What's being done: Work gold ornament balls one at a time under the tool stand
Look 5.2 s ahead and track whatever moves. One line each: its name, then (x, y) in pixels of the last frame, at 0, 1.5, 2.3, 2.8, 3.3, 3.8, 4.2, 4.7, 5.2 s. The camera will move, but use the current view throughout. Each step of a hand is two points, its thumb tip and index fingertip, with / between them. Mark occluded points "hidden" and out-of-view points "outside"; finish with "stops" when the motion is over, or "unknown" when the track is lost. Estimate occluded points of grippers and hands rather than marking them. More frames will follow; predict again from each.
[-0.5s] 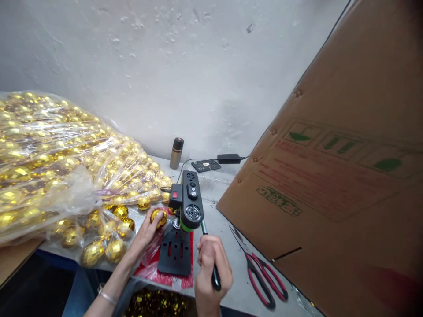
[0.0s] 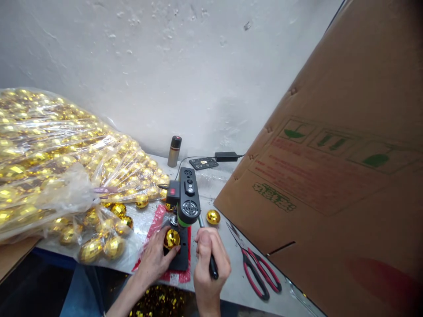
gold ornament ball: (172, 239) (175, 237) (176, 237) (173, 253) hidden hidden hidden hidden hidden
gold ornament ball: (213, 217) (213, 217) (213, 217) (213, 217) (193, 224) (177, 230) (162, 236) (170, 235) (176, 241)
black-handled drill press lever: (211, 260) (205, 275) (198, 273) (214, 256) (207, 262) (210, 258) (210, 257) (211, 260) (211, 262)
left hand: (175, 244)/(171, 228) (178, 249)/(177, 233) (179, 250)/(176, 233) (174, 265)/(175, 243) unknown
right hand: (204, 235)/(193, 248) (199, 255)/(188, 261) (196, 259)/(184, 265) (206, 232)/(194, 246) (203, 238)/(191, 247) (205, 234)/(193, 249) (204, 232)/(193, 247) (205, 233)/(194, 248) (205, 236)/(193, 248)

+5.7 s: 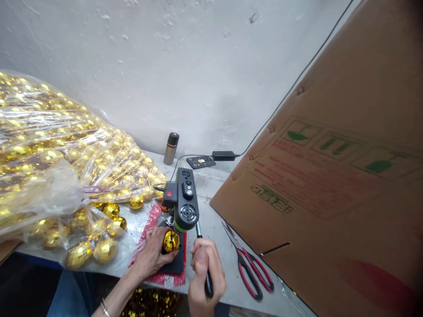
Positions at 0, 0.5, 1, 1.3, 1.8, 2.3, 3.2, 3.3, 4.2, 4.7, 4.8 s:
gold ornament ball: (171, 241) (171, 241) (171, 241) (170, 241) (169, 242) (155, 275) hidden hidden hidden hidden hidden
gold ornament ball: hidden hidden hidden hidden hidden hidden (164, 236) (166, 238) (172, 241) stops
black-handled drill press lever: (207, 276) (202, 279) (202, 279) (201, 279) (188, 272) (208, 270) (212, 264) (211, 267) (203, 278) stops
left hand: (171, 249)/(172, 232) (170, 251)/(172, 233) (172, 252)/(172, 233) (171, 252)/(172, 233) (173, 252)/(174, 232) (157, 249)/(154, 224) (167, 237)/(163, 225) (170, 242)/(165, 226) (173, 250)/(173, 232) stops
right hand: (201, 251)/(188, 264) (198, 259)/(185, 267) (198, 258)/(186, 268) (198, 258)/(186, 268) (191, 262)/(181, 269) (204, 240)/(192, 254) (208, 235)/(193, 251) (207, 237)/(192, 251) (198, 256)/(185, 268) stops

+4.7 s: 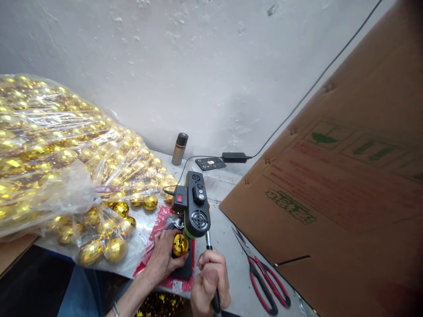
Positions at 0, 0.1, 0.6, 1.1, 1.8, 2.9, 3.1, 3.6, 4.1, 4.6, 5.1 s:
gold ornament ball: (151, 203) (151, 203) (151, 203) (151, 203) (151, 203) (167, 240) (173, 243) (178, 243) stops
black-handled drill press lever: (214, 291) (214, 291) (213, 289) (198, 279) (223, 279) (224, 280) (224, 281) (228, 279) (225, 282) (214, 290) (213, 292)
left hand: (180, 253)/(181, 235) (180, 253)/(181, 236) (181, 253)/(181, 236) (182, 251)/(182, 234) (157, 223)/(162, 213) (172, 229)/(168, 227) (175, 237)/(170, 226) (178, 245)/(174, 229) (181, 249)/(180, 234) (182, 252)/(179, 237) (183, 253)/(180, 239)
right hand: (211, 267)/(196, 274) (211, 267)/(196, 275) (209, 267)/(195, 273) (201, 270)/(189, 273) (215, 249)/(203, 262) (217, 248)/(204, 263) (217, 248)/(204, 265) (219, 245)/(208, 266) (218, 249)/(205, 266) (210, 265)/(196, 274) (210, 268)/(194, 275)

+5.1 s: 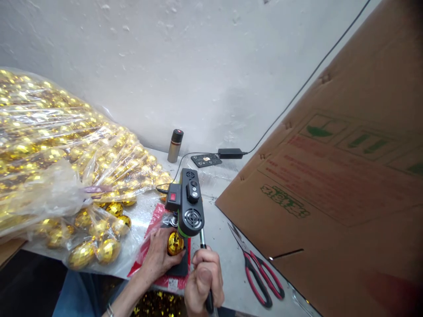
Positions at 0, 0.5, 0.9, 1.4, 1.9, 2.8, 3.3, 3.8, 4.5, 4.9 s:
gold ornament ball: (175, 243) (176, 243) (176, 242) (177, 242) (171, 271) hidden hidden hidden hidden hidden
gold ornament ball: hidden hidden hidden hidden hidden (164, 228) (171, 238) (175, 242) stops
black-handled drill press lever: (208, 290) (208, 289) (207, 286) (196, 280) (215, 278) (219, 276) (216, 280) (217, 283) (208, 287) (208, 289)
left hand: (179, 250)/(176, 236) (179, 250)/(176, 235) (180, 250)/(177, 232) (181, 250)/(178, 232) (158, 235)/(157, 217) (170, 227)/(167, 223) (173, 246)/(171, 226) (176, 249)/(176, 230) stops
right hand: (204, 266)/(189, 273) (204, 266)/(188, 273) (203, 265)/(189, 271) (196, 266)/(185, 269) (207, 248)/(197, 261) (212, 243)/(198, 261) (209, 247)/(196, 259) (210, 250)/(196, 264) (204, 266)/(190, 274) (204, 266)/(191, 274)

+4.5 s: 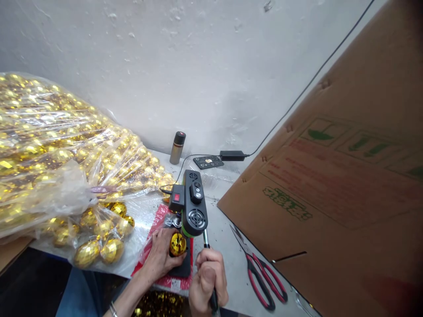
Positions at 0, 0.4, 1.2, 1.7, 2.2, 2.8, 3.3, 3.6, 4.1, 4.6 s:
gold ornament ball: (178, 244) (178, 244) (179, 243) (180, 241) outside hidden hidden hidden hidden hidden
gold ornament ball: (126, 225) (126, 225) (126, 225) (126, 225) (126, 225) (132, 223) (164, 230) (170, 236) (176, 242) (178, 243)
black-handled drill press lever: (211, 287) (212, 289) (210, 284) (220, 279) (220, 275) (218, 277) (226, 268) (223, 275) (222, 279) (212, 288)
left hand: (179, 253)/(179, 234) (180, 253)/(180, 235) (181, 253)/(180, 234) (183, 254)/(181, 232) (166, 254)/(162, 231) (137, 224)/(136, 213) (168, 227)/(162, 220) (174, 238)/(168, 222) (179, 248)/(177, 230) (180, 251)/(178, 238)
right hand: (207, 266)/(194, 275) (207, 266)/(194, 275) (203, 267)/(192, 273) (213, 252)/(201, 263) (213, 248)/(201, 257) (213, 249)/(200, 259) (219, 237)/(204, 256) (217, 243)/(202, 259) (215, 247)/(202, 264) (207, 264)/(193, 276)

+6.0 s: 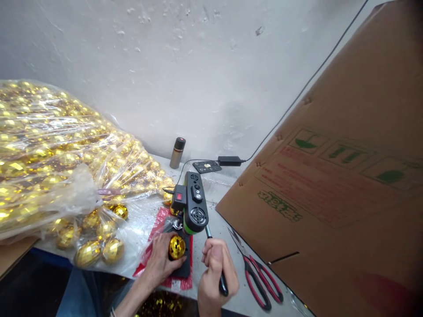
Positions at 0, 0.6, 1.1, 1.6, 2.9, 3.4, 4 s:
gold ornament ball: (176, 247) (160, 283) (155, 298) (148, 303) hidden hidden hidden
gold ornament ball: hidden hidden hidden hidden (157, 201) (159, 215) (171, 240)
black-handled drill press lever: (220, 275) (219, 262) (221, 262) (221, 262) (221, 262) (220, 266) (222, 272)
left hand: (181, 255)/(178, 236) (169, 293)/(163, 264) (159, 304)/(162, 278) (150, 315)/(155, 284) (155, 209)/(155, 201) (164, 214)/(162, 209) (175, 241)/(170, 228)
right hand: (215, 247)/(202, 256) (211, 271)/(218, 257) (169, 285)/(168, 277) unknown

